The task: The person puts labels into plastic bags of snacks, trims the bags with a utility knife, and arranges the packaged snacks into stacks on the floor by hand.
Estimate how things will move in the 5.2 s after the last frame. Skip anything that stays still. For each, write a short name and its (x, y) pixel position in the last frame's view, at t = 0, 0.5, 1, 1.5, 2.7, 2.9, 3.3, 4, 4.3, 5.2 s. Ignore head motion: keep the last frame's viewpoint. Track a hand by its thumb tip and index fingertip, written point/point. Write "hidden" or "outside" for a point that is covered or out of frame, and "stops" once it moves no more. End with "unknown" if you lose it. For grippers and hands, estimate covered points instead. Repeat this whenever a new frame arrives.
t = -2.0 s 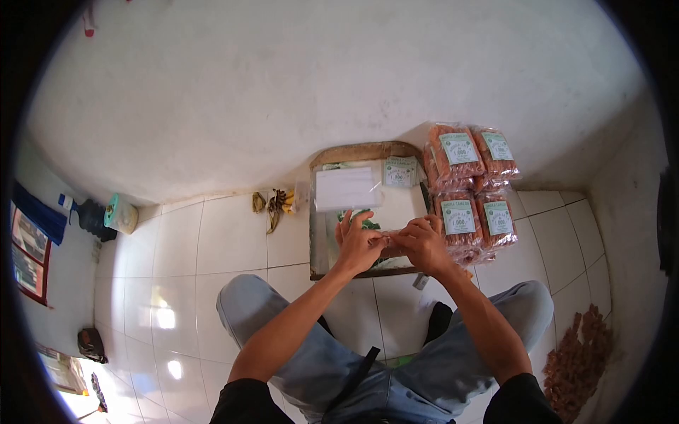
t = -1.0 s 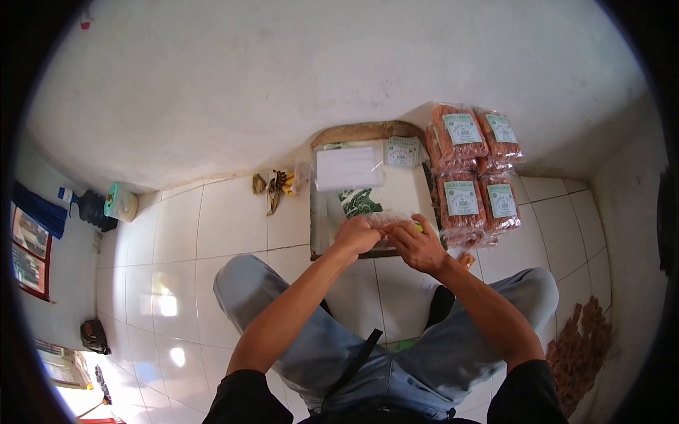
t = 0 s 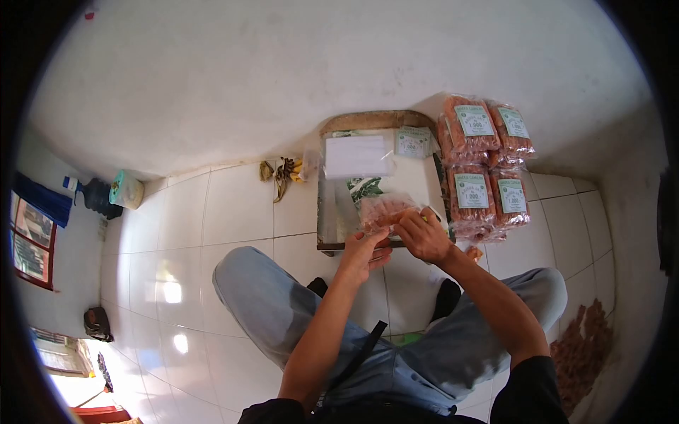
lime green stapler: (430, 220) (430, 220) (430, 220) (430, 220) (430, 220) (430, 220) (423, 217) (424, 260) (407, 259) (401, 254)
right hand: (405, 234)/(400, 225) (406, 241)/(404, 234) (409, 240)/(413, 243) (401, 240)/(403, 248) (398, 240)/(401, 248) (402, 242)/(405, 250) (427, 220)/(431, 198) (427, 250)/(421, 257) (412, 247)/(404, 248) (405, 241)/(396, 248)

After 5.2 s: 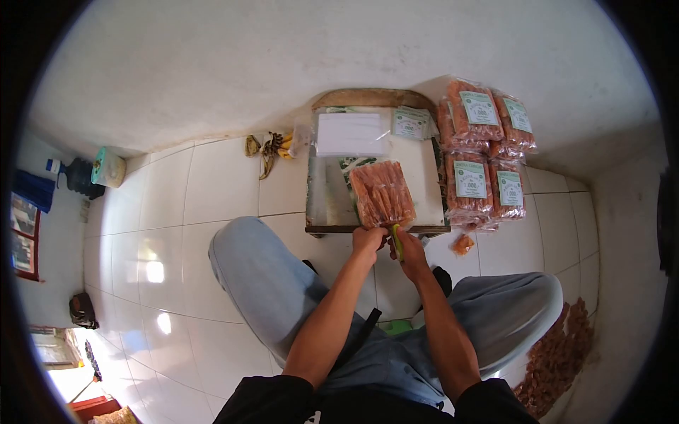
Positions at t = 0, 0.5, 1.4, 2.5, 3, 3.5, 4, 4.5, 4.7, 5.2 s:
labelled clear bag of orange snacks: (383, 195) (378, 192) (374, 192) (374, 195) (373, 195) (372, 195) (369, 196) (369, 195) (367, 195) (363, 193)
lime green stapler: (397, 242) (401, 240) (407, 245) (410, 240) (394, 245) (388, 241) (385, 238) (390, 240) (399, 238) (417, 217)
left hand: (385, 228)/(384, 226) (385, 226)/(382, 226) (385, 225)/(368, 221) (371, 226)/(366, 225) (380, 228)/(370, 222) (377, 228)/(359, 225) (376, 230)/(363, 224) (376, 228)/(372, 222) (372, 227)/(366, 225) (375, 225)/(364, 222)
right hand: (399, 227)/(390, 234) (402, 224)/(392, 233) (414, 232)/(400, 235) (419, 228)/(407, 232) (398, 235)/(387, 240) (391, 231)/(382, 236) (389, 229)/(380, 236) (392, 229)/(382, 235) (403, 229)/(392, 236) (412, 218)/(430, 211)

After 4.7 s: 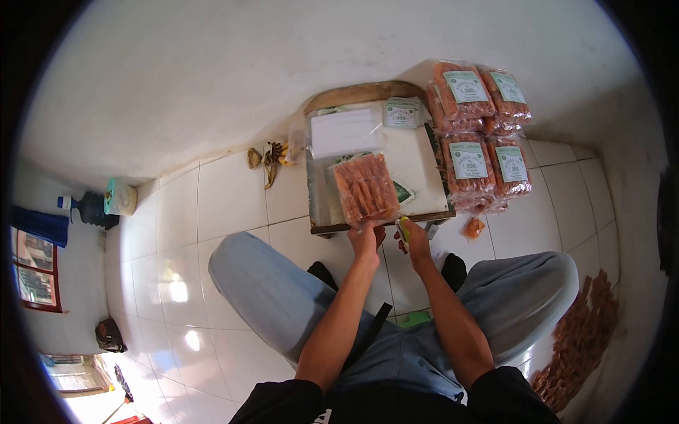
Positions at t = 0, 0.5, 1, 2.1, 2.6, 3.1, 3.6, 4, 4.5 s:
labelled clear bag of orange snacks: (366, 190) (362, 189) (362, 192) (358, 188) (365, 213) (365, 209) (361, 218) (364, 222) (370, 192)
lime green stapler: (403, 229) (420, 205) (411, 197) (412, 196) (412, 196) (412, 196) (412, 196) (412, 196) hidden
left hand: (375, 221)/(369, 220) (377, 219)/(367, 217) (373, 224)/(338, 220) (324, 191)/(317, 187) (350, 168)/(353, 176) (342, 162)/(347, 171) (342, 168)/(341, 181) (341, 176)/(343, 190) (318, 160)/(329, 169)
right hand: (405, 220)/(395, 228) (414, 207)/(432, 198) (411, 207)/(425, 188) (371, 211)/(381, 183) (381, 205)/(383, 189) (378, 224)/(381, 183) (381, 229)/(378, 194) (406, 206)/(389, 203) (389, 205)/(399, 180)

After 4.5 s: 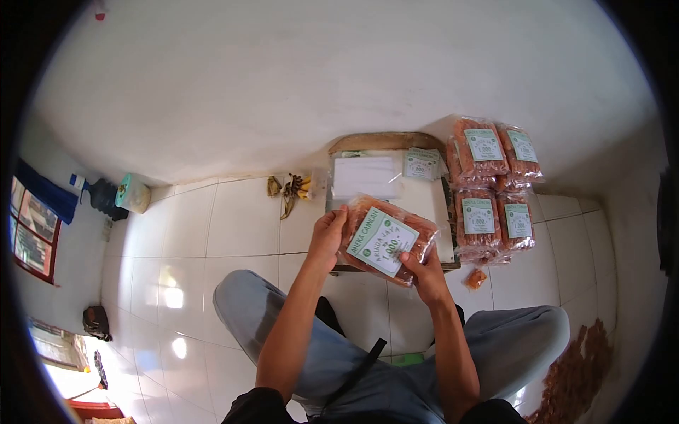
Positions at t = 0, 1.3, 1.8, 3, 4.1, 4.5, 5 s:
labelled clear bag of orange snacks: (386, 241) (392, 225) (385, 219) (405, 239) (454, 272) (459, 278) (504, 230)
left hand: (343, 205)/(351, 214) (368, 211)/(360, 204) (379, 217)/(374, 205) (396, 221)/(380, 208) (441, 260)/(440, 248) (451, 271)/(454, 255) (432, 234)/(422, 233)
right hand: (402, 254)/(414, 231) (411, 247)/(417, 226) (427, 241)/(422, 226) (416, 268)/(429, 244) (466, 292)/(479, 271) (465, 299)/(477, 275) (503, 245)/(507, 246)

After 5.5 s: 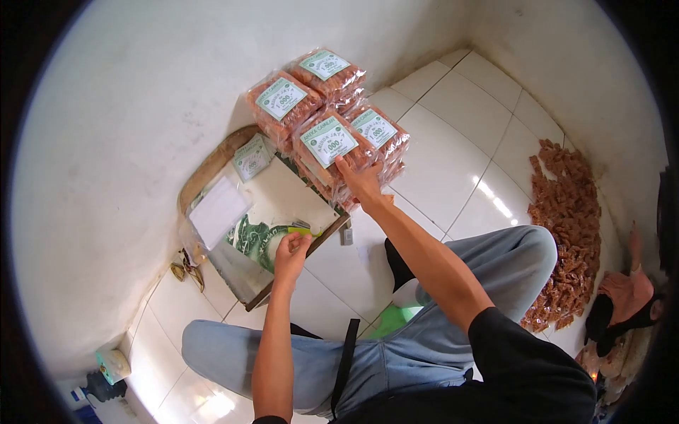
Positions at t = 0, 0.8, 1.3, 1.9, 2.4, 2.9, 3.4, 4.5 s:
labelled clear bag of orange snacks: (333, 145) (333, 149) (333, 149) (333, 149) (331, 144) (363, 102) (323, 66) (493, 99)
labelled clear bag of orange snacks: (283, 101) (283, 101) (283, 101) (283, 101) (283, 101) (283, 101) (278, 102) (441, 66)
left hand: (308, 236)/(300, 235) (350, 305)/(312, 259) (313, 216)/(306, 215) (331, 192)/(311, 195) (285, 123)/(262, 154) (315, 79)/(318, 116) (279, 92)/(270, 119) (455, 66)/(418, 76)
right hand: (338, 160)/(377, 164) (413, 212)/(405, 183) (400, 201)/(395, 193) (442, 250)/(442, 247) (343, 122)/(353, 114) (360, 84)/(366, 94) (319, 45)/(333, 57) (501, 70)/(481, 95)

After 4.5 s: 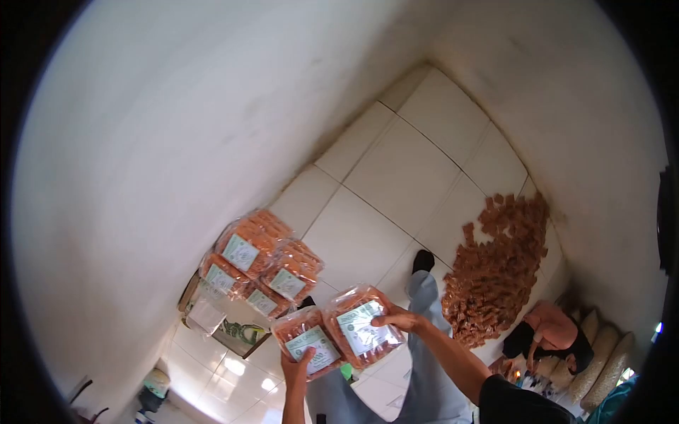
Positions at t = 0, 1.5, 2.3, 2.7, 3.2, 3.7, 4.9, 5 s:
labelled clear bag of orange snacks: (364, 325) (433, 71) stops
labelled clear bag of orange snacks: (309, 344) (412, 91) (419, 88) (417, 86) (411, 101) stops
bunch of stacked labelled snack bags: (246, 246) (246, 246) (246, 246) (246, 246) (246, 246) (246, 246) (279, 211) (302, 182)
left hand: (317, 348)/(298, 333) (413, 89)/(401, 95) (431, 105)/(420, 87) (428, 103)/(422, 87) (323, 172)/(319, 170) (224, 282)/(221, 293) (263, 222)/(269, 215) (285, 195)/(291, 188)
right hand: (372, 324)/(371, 290) (437, 69)/(436, 70) (451, 83)/(457, 84) (449, 78)/(448, 80) (421, 135)/(420, 136) (274, 235)/(273, 227) (287, 211)/(278, 184) (318, 181)/(303, 159)

